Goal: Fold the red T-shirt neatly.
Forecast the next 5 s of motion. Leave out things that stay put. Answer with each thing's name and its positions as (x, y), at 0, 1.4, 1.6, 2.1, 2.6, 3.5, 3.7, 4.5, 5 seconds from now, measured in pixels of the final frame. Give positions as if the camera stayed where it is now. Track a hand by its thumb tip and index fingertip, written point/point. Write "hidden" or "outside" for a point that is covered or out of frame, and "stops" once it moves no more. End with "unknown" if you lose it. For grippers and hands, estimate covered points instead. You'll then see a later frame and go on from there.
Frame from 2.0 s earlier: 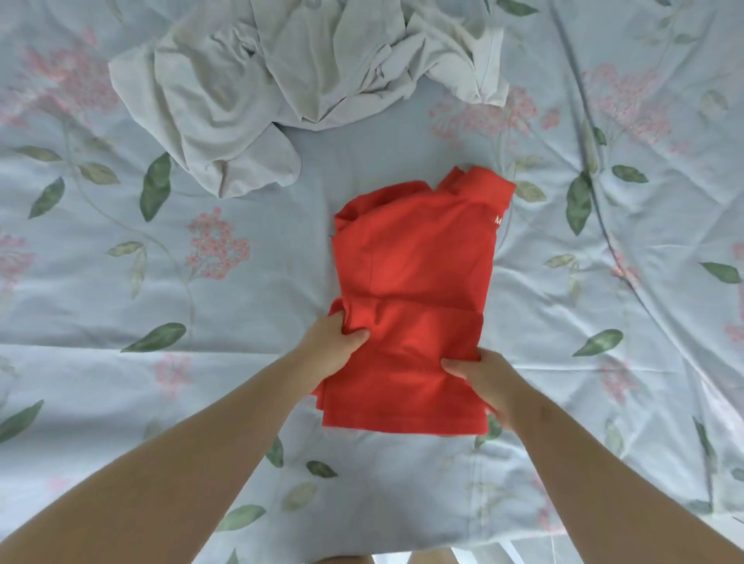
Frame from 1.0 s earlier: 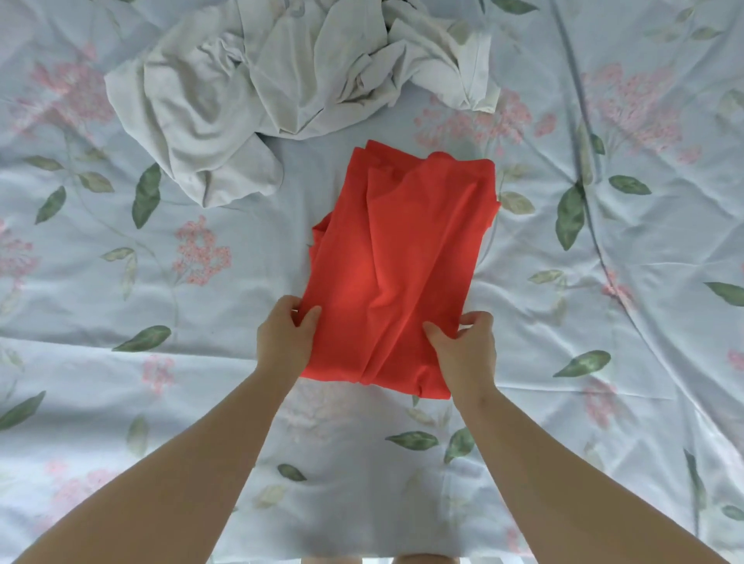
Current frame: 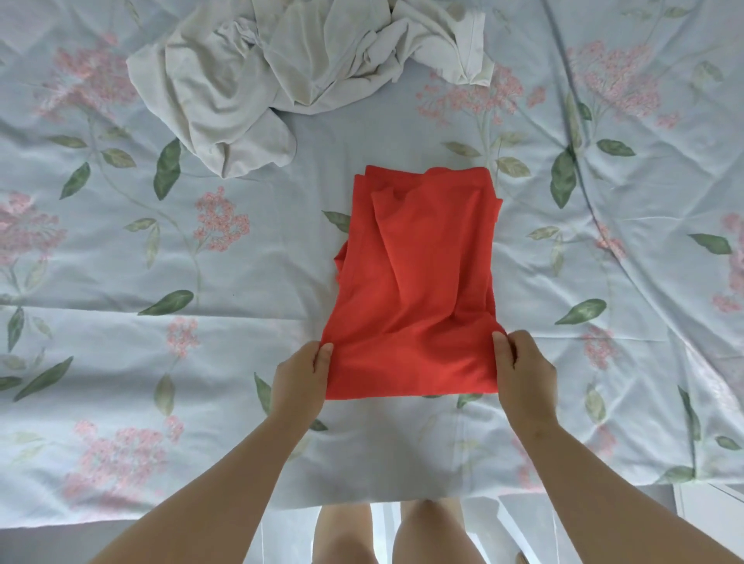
red T-shirt: (416, 288) (420, 273) (418, 265) (420, 274) (468, 179) (433, 325) (429, 323) outside hidden
left hand: (324, 339)/(325, 365) (339, 208)/(333, 209) (334, 195)/(334, 194) (379, 267)/(352, 272) (340, 193)/(349, 185) (362, 289)/(345, 290) (360, 291)/(330, 290) (541, 258)/(508, 272) outside
right hand: (500, 331)/(499, 352) (457, 198)/(466, 184) (483, 172)/(483, 176) (452, 263)/(477, 263) (553, 175)/(541, 163) (495, 301)/(502, 296) (490, 299)/(501, 306) outside outside

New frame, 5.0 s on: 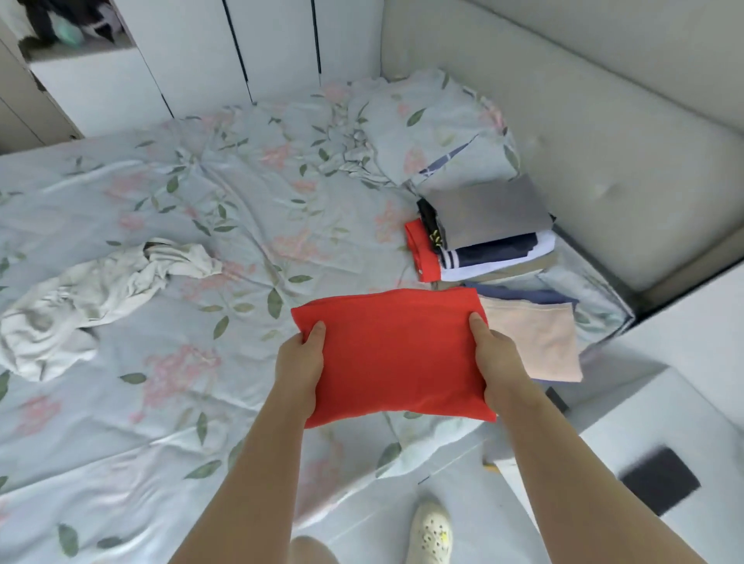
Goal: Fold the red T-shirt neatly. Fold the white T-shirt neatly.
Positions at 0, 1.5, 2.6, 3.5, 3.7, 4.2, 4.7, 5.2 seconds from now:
red T-shirt: (395, 355) (520, 302) (373, 331) hidden hidden hidden hidden hidden
white T-shirt with logo: (93, 297) (93, 297) (93, 297) (93, 297) (93, 297) (74, 292) outside outside
left hand: (318, 320)/(326, 330) (452, 295)/(444, 294) (70, 395)/(78, 379) (73, 334)/(82, 327) (108, 325)/(117, 317) (19, 260)/(5, 258) outside outside
right hand: (474, 312)/(460, 330) (534, 296)/(535, 303) (140, 370)/(149, 355) (114, 352)/(126, 345) (137, 345)/(148, 339) (102, 314)/(113, 307) outside outside

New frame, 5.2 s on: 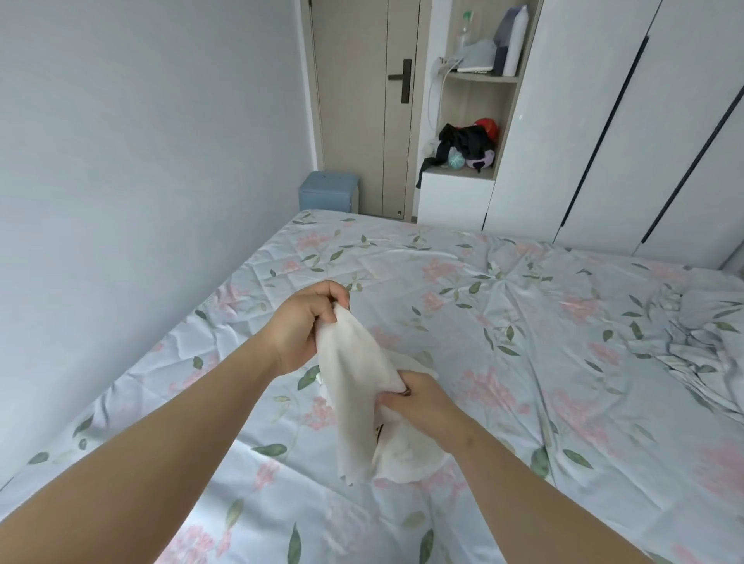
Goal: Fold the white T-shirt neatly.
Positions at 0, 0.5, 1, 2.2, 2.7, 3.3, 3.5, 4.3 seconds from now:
white T-shirt with logo: (366, 401) (393, 407) (389, 375) (428, 324) (439, 335) (441, 553) (448, 535) (462, 452)
left hand: (329, 326)/(344, 311) (409, 344)/(403, 338) (403, 246)/(421, 252) (321, 185)/(333, 194) (238, 101)/(258, 107) outside (237, 197)/(248, 198) (418, 286)/(415, 288)
right hand: (376, 394)/(372, 395) (414, 328)/(409, 331) (412, 346)/(418, 350) (572, 230)/(557, 241) outside/(738, 184) unknown

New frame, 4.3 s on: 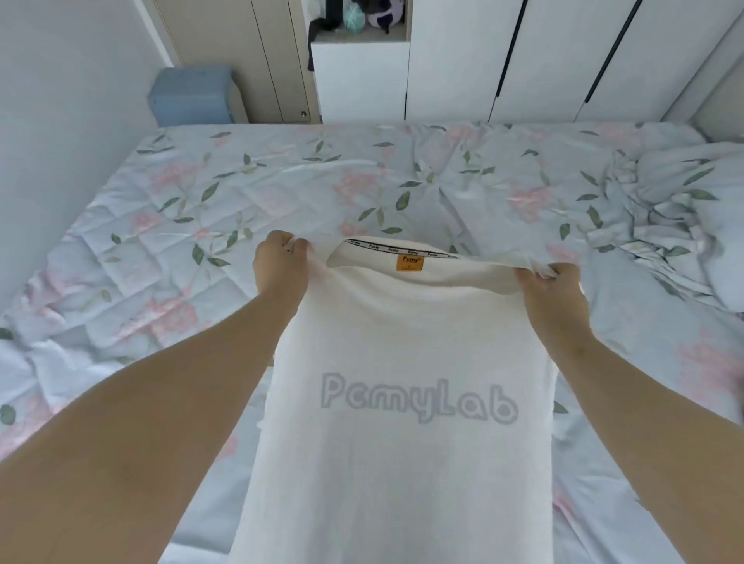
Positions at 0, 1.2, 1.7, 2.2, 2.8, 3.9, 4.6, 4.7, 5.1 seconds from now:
white T-shirt with logo: (413, 442) (407, 402) (404, 402) (400, 399) (401, 400) (395, 398) (401, 401) (401, 401) (399, 406)
left hand: (295, 236)/(295, 239) (291, 359)/(283, 360) (299, 352)/(288, 347) (309, 341)/(300, 343) (237, 338)/(236, 347) (307, 335)/(294, 334) (259, 358)/(255, 358) (261, 369)/(257, 363) (252, 352)/(240, 361)
right hand: (519, 263)/(541, 265) (357, 391)/(373, 358) stops

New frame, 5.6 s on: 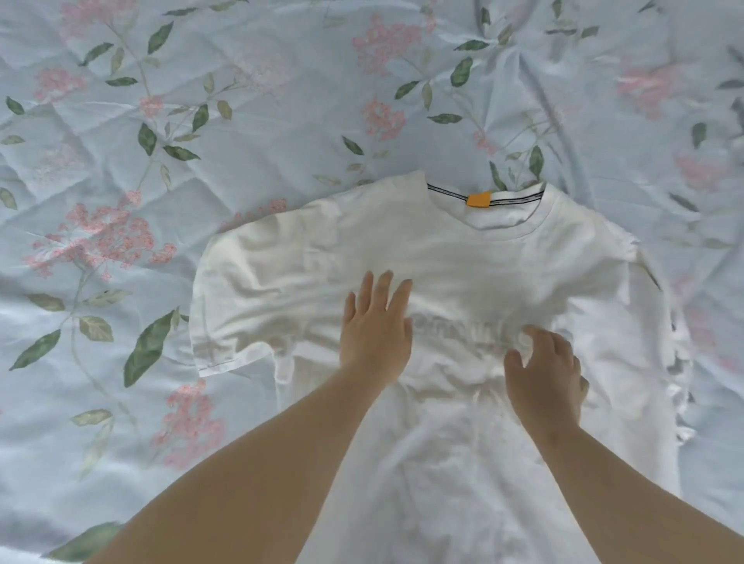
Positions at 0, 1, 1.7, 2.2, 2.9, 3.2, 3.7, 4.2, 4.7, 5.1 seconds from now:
white T-shirt with logo: (465, 390) (449, 378) (448, 381) (463, 380) (444, 394) (433, 416) (437, 465) (453, 479) (492, 553) (482, 538)
left hand: (403, 311)/(403, 268) (474, 326)/(464, 291) (474, 324)/(464, 289) (474, 324)/(464, 289) (474, 319)/(469, 285) (480, 416)/(471, 371) outside outside outside outside
right hand: (513, 351)/(522, 326) (556, 376)/(565, 356) (686, 343)/(688, 357) (664, 289)/(694, 266) (697, 435)/(714, 446) (651, 561)/outside outside outside outside outside

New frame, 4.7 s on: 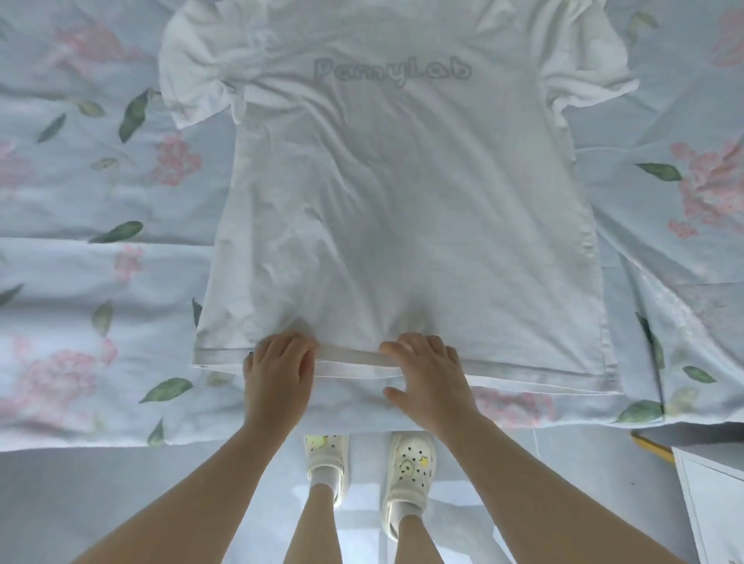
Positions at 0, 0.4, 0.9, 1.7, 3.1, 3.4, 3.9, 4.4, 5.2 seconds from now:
white T-shirt with logo: (401, 186) (398, 186) (382, 181) (376, 123) (404, 142) (404, 142) (413, 107) (393, 164) (401, 151)
left hand: (308, 352)/(314, 350) (209, 338)/(206, 336) (193, 357)/(194, 351) (197, 71)/(223, 94) (318, 100)/(313, 74) (432, 102)/(415, 72) (437, 96)/(419, 69) (460, 22)/(416, 31) (540, 56)/(491, 29)
right hand: (388, 374)/(380, 334) (373, 361)/(360, 364) (327, 346)/(335, 343) (321, 126)/(348, 78) (344, 110)/(355, 80) (558, 84)/(578, 85) (600, 0)/(612, 12) (498, 98)/(497, 90) (519, 116)/(523, 121)

